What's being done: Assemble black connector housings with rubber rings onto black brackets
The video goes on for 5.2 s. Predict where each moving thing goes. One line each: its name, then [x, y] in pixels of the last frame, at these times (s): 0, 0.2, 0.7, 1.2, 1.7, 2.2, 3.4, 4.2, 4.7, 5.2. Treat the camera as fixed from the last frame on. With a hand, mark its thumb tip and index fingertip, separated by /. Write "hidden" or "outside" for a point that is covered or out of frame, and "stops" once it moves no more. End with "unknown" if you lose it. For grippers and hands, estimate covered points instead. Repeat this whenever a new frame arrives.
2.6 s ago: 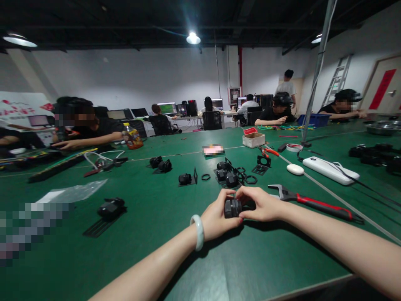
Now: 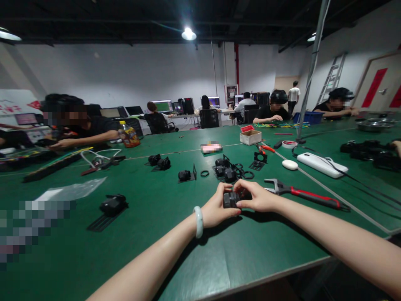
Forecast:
left hand: [239, 211]/[237, 190] [240, 211]/[236, 189] [240, 212]/[236, 189] [239, 213]/[237, 191] [233, 206]/[234, 192] [234, 203]/[234, 201] [233, 203]/[234, 201] [239, 214]/[235, 187] [240, 215]/[234, 190] [240, 216]/[235, 191]

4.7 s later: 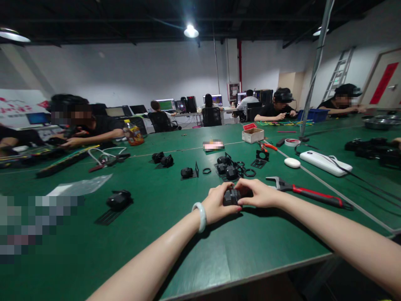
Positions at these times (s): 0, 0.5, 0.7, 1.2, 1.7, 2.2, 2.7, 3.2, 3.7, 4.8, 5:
black connector housing with ring and bracket: [232, 197] [232, 198] [232, 199] [233, 200] [233, 199] [233, 200] [232, 200] [216, 183] [164, 175] [187, 187] [213, 200]
left hand: [240, 211]/[235, 187] [241, 212]/[236, 187] [241, 212]/[236, 189] [247, 210]/[239, 189] [246, 211]/[237, 192] [245, 210]/[237, 190] [242, 212]/[234, 184] [229, 191]/[218, 170] [175, 176]/[157, 172] [193, 194]/[191, 183] [217, 213]/[219, 188]
right hand: [242, 205]/[236, 194] [241, 205]/[235, 193] [242, 207]/[235, 194] [241, 208]/[234, 195] [241, 207]/[235, 198] [241, 207]/[234, 196] [243, 194]/[238, 189] [243, 190]/[242, 191] [243, 192]/[242, 194] [241, 196]/[238, 194] [238, 208]/[232, 194]

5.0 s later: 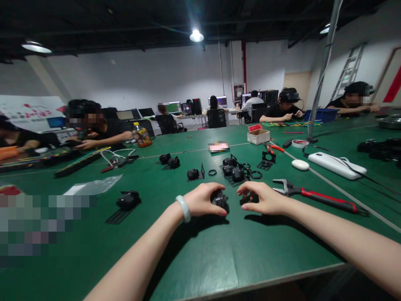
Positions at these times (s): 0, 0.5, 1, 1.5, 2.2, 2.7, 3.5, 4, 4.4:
black connector housing with ring and bracket: [220, 201] [235, 207] [235, 206] [235, 206] [235, 205] [235, 204] [210, 182] [194, 175] [206, 185]
left hand: [224, 214]/[226, 189] [244, 226]/[243, 196] [243, 223]/[245, 195] [243, 223]/[242, 191] [242, 222]/[241, 190] [242, 221]/[241, 189] [219, 192]/[214, 171] [202, 183]/[195, 170] [214, 191]/[207, 172]
right hand: [245, 209]/[239, 195] [244, 219]/[239, 202] [245, 217]/[238, 201] [249, 194]/[247, 191] [282, 182]/[281, 179] [286, 176]/[284, 173] [281, 172]/[285, 170] [279, 149]/[282, 141] unknown

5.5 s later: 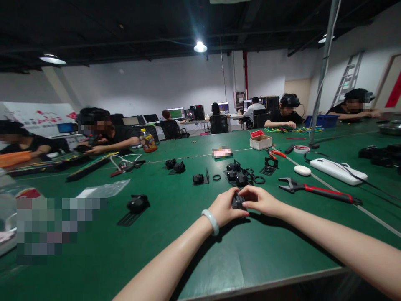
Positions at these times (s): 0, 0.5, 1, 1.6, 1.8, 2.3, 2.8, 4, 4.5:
black connector housing with ring and bracket: [239, 202] [239, 203] [230, 192] [226, 193] [228, 195] [234, 198] stops
adjustable wrench with red and black handle: [320, 191] [320, 191] [320, 191] [313, 181] [292, 176] [282, 195] [280, 194] [279, 196] [271, 199]
left hand: [248, 216]/[242, 193] [246, 218]/[239, 190] [235, 200]/[236, 185] [225, 189]/[233, 184] [225, 193]/[233, 184] [228, 200]/[240, 188] [230, 203]/[242, 184] [231, 189]/[237, 184] [231, 192]/[236, 186]
right hand: [244, 207]/[239, 197] [265, 190]/[257, 182] [294, 183]/[292, 179] [293, 183]/[293, 180] [278, 179]/[274, 175] [267, 197]/[260, 191] [266, 197]/[259, 191] [251, 217]/[248, 183] [251, 221]/[248, 186]

